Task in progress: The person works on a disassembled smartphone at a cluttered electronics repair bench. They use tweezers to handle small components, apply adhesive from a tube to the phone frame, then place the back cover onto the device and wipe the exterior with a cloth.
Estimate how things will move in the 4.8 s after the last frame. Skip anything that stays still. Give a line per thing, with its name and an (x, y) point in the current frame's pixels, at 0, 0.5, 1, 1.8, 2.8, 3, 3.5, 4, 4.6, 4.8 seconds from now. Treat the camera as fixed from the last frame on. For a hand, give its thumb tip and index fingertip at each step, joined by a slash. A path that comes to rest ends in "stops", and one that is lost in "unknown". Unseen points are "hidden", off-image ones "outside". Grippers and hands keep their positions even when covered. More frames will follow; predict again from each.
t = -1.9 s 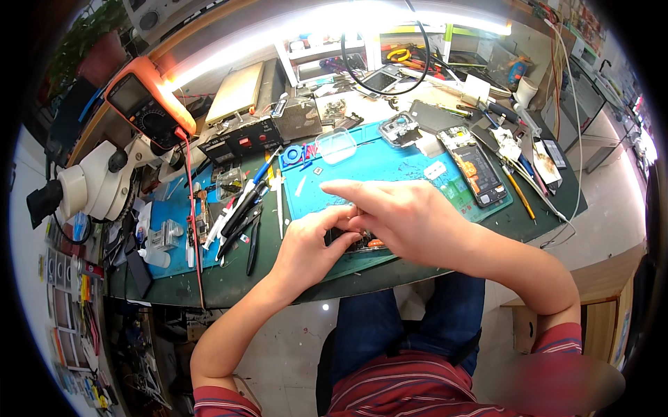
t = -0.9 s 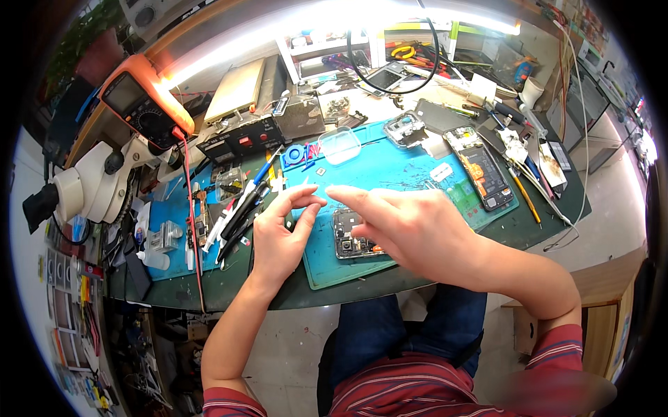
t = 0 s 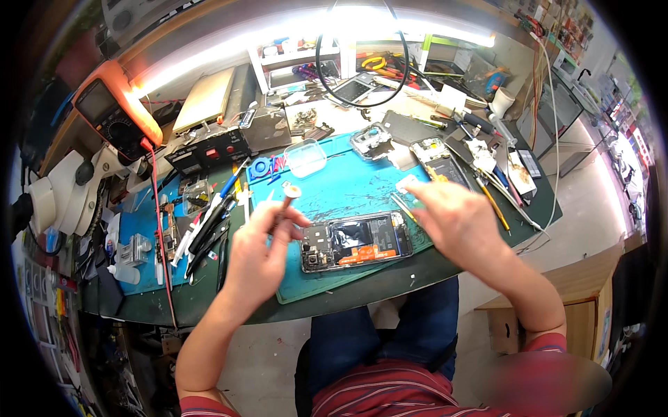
silver screwdriver with copper cap: (286, 204) (292, 230) (305, 246) (304, 244) (306, 244) (304, 242) (345, 368) (324, 362) (485, 185) (473, 181)
metal tweezers with yellow end: (405, 207) (384, 245) (368, 265) (373, 267) (377, 271) (383, 269) (409, 320) (427, 233) stops
left hand: (288, 223)/(296, 215) (293, 228)/(296, 218) (299, 245)/(299, 224) (295, 245)/(297, 217) (303, 243)/(303, 227) (300, 243)/(301, 225) (338, 343)/(342, 336) (323, 379)/(331, 361) (382, 276)/(377, 241) (383, 271)/(381, 238)
right hand: (420, 210)/(413, 190) (394, 273)/(382, 250) (367, 282)/(353, 263) (366, 284)/(352, 266) (367, 281)/(353, 264) (368, 279)/(357, 263) (387, 332)/(374, 332) (426, 266)/(411, 247) (487, 198)/(490, 194) (481, 185)/(483, 183)

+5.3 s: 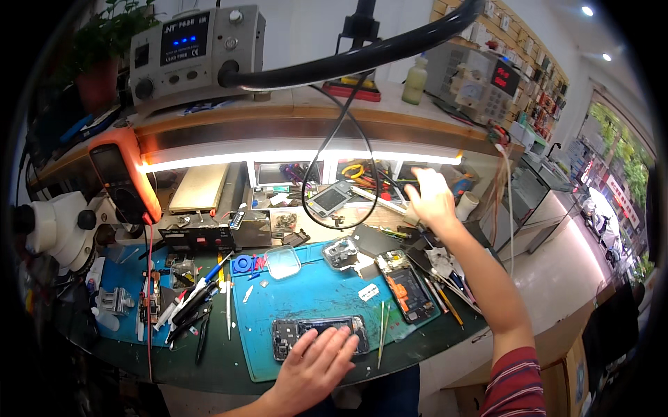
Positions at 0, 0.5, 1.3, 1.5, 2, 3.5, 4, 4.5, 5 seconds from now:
white and blue adhesive tube: hidden hidden (421, 403) outside outside (318, 332) stops
left hand: (349, 366)/(352, 342) (354, 374)/(348, 351) outside/(382, 405) outside outside (249, 351)/(245, 340) stops
right hand: (409, 185)/(414, 175) (398, 138)/(404, 133) (423, 408)/(402, 402) outside outside (304, 347)/(292, 336) (304, 349)/(292, 338) (300, 344)/(296, 339) (298, 345)/(295, 339)

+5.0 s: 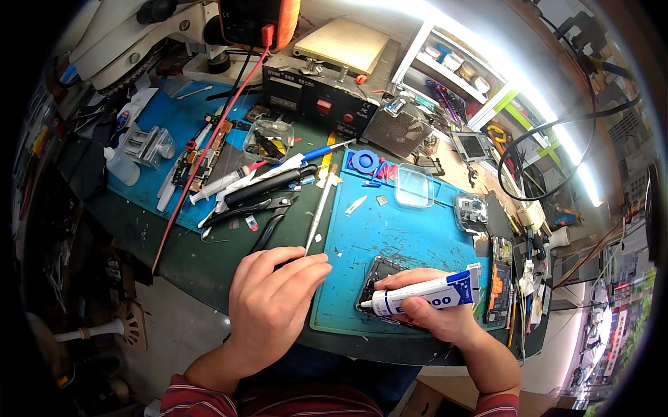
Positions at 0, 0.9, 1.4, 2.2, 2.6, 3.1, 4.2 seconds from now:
white and blue adhesive tube: (424, 294) (425, 291) (425, 289) (427, 287) (428, 285) (429, 284) (431, 279)
right hand: (398, 304)/(384, 288) (401, 299)/(388, 282) (401, 293)/(388, 279) (404, 289)/(390, 273) (406, 289)/(392, 269) (407, 284)/(394, 267) (409, 277)/(395, 258)

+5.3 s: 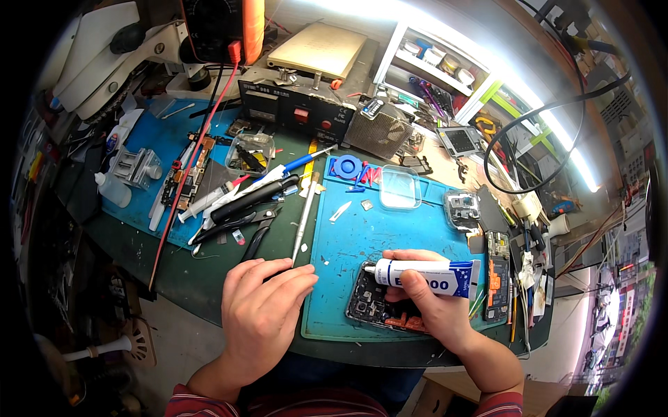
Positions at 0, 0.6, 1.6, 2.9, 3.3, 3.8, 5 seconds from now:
white and blue adhesive tube: (424, 276) (427, 273) (439, 268) (464, 273) (472, 275) (485, 281) (493, 297)
left hand: (306, 287)/(310, 280) (305, 287)/(309, 280) (304, 287)/(309, 277) (299, 280)/(302, 273) (297, 279)/(301, 273) (294, 278)/(298, 271) (293, 276)/(297, 268)
right hand: (402, 274)/(390, 254) (406, 269)/(395, 251) (416, 261)/(406, 252) (443, 269)/(433, 261) (453, 271)/(445, 265) (469, 275)/(462, 271) (476, 294)/(470, 288)

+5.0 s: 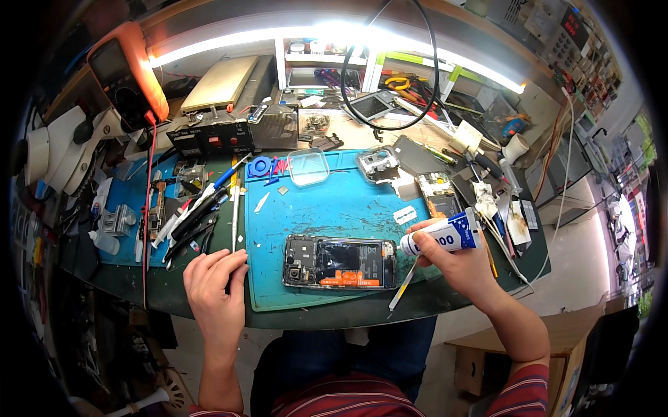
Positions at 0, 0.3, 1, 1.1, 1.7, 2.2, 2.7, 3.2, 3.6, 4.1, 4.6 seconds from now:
white and blue adhesive tube: (439, 236) (439, 241) (441, 256) (440, 258) (442, 269) (440, 273) (373, 333) (339, 320) (340, 319) (348, 322) (363, 323)
right hand: (415, 237)/(412, 234) (416, 243)/(412, 240) (417, 258)/(413, 253) (416, 260)/(413, 256) (417, 271)/(413, 266) (417, 274)/(411, 270) (346, 342)/(346, 309) (314, 327)/(315, 295) (316, 324)/(314, 294) (325, 325)/(323, 297) (338, 327)/(337, 299)

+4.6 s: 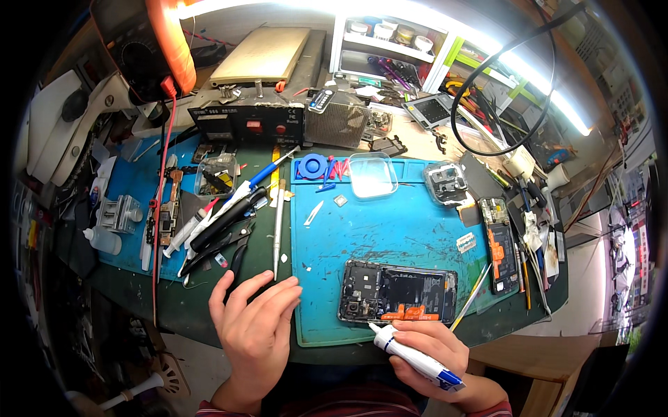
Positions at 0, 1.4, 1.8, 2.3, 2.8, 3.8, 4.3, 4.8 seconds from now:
white and blue adhesive tube: (417, 359) (440, 357) (444, 357) (448, 357) (455, 357) (465, 356) (462, 356) (468, 356)
right hand: (388, 359)/(394, 334) (410, 358)/(419, 334) (415, 358)/(425, 335) (420, 359)/(430, 336) (426, 358)/(438, 335) (437, 358)/(450, 335) (434, 356)/(447, 333) (439, 357)/(454, 334)

